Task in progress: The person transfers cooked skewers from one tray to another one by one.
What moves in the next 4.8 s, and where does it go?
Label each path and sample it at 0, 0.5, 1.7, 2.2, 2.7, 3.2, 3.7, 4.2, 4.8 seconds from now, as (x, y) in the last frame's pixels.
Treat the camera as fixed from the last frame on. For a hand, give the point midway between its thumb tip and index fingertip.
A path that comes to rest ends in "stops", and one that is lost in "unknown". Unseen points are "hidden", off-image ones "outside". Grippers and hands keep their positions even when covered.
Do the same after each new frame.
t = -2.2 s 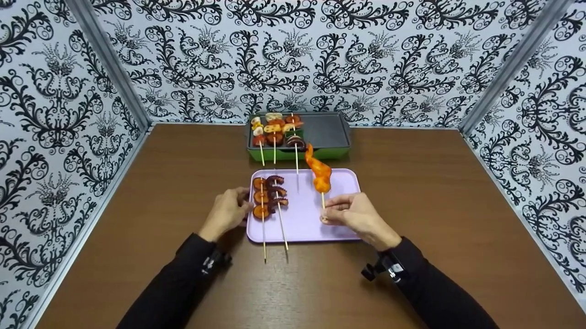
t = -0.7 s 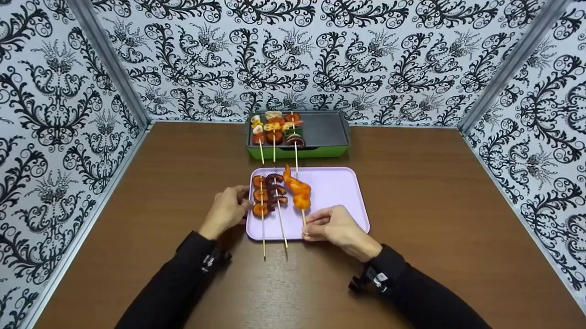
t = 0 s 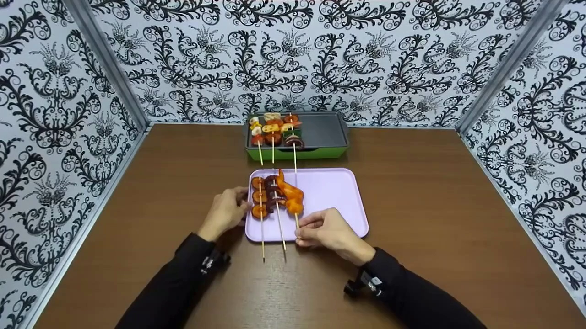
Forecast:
right hand: (297, 233) (298, 236) (310, 214) (316, 203) (318, 192) (310, 177) (306, 163) (302, 160) (298, 163)

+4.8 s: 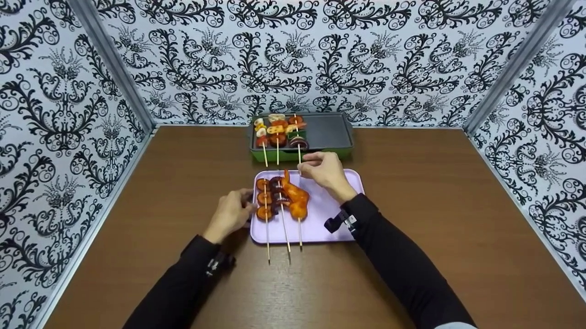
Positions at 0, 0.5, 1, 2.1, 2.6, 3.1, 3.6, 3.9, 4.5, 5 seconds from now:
shrimp, green pepper and octopus skewer: (297, 133) (297, 132) (297, 133) (301, 135) (304, 141) (310, 154) (312, 163) (314, 169) (316, 179) (318, 190)
right hand: (303, 165) (301, 166) (303, 167) (307, 172) (310, 183) (317, 195) (319, 208) (321, 214) (324, 226) (325, 234)

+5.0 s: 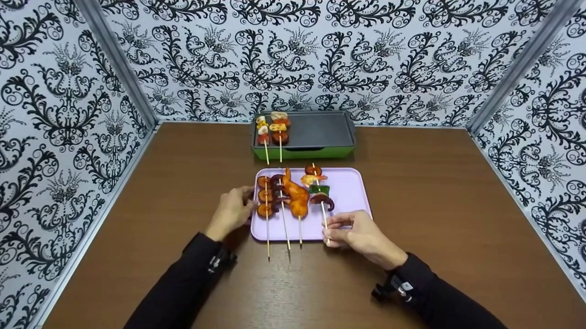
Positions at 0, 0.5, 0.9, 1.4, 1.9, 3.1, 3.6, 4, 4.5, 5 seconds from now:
right hand: (325, 232) (322, 237) (320, 237) (319, 240) (321, 237) (332, 218) (341, 202) (342, 185) (340, 168) (331, 154)

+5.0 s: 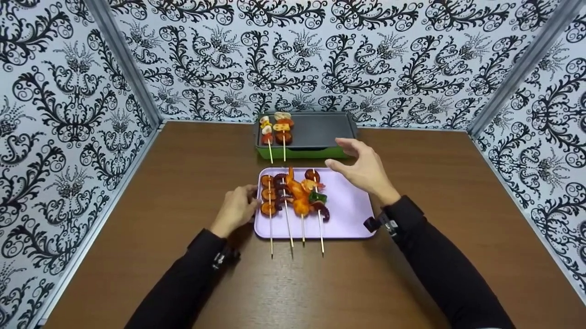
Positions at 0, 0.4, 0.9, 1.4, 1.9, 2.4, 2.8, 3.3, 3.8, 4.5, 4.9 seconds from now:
right hand: (334, 153) (325, 147) (313, 145) (296, 145) (285, 148) (285, 149) (287, 152) (290, 152) (294, 154) stops

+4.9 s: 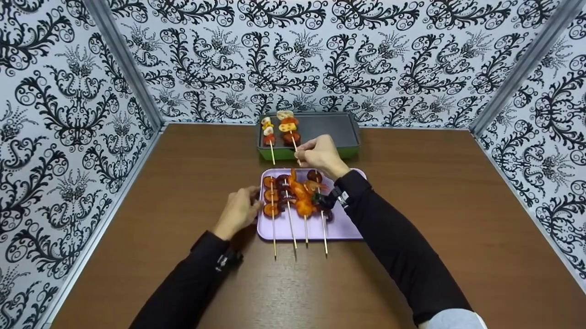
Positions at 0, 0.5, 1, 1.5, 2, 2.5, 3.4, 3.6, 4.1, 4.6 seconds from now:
lotus root and mushroom skewer: (289, 127) (296, 127) (300, 130) (306, 137) (313, 146) (319, 155) (332, 172) (334, 176) (335, 186) (334, 192)
right hand: (298, 156) (304, 160) (311, 166) (316, 177) (324, 190) (331, 200) (345, 219) (346, 223) (349, 232) (349, 237)

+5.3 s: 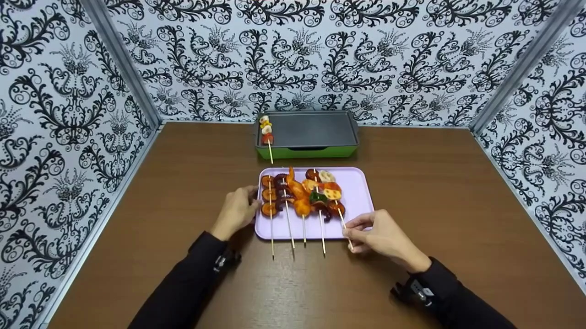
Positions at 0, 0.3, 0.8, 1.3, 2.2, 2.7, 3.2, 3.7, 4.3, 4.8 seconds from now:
right hand: (344, 235) (346, 234) (351, 230) (356, 210) (350, 180) (343, 169) (333, 161) (319, 155) (305, 152) (291, 152)

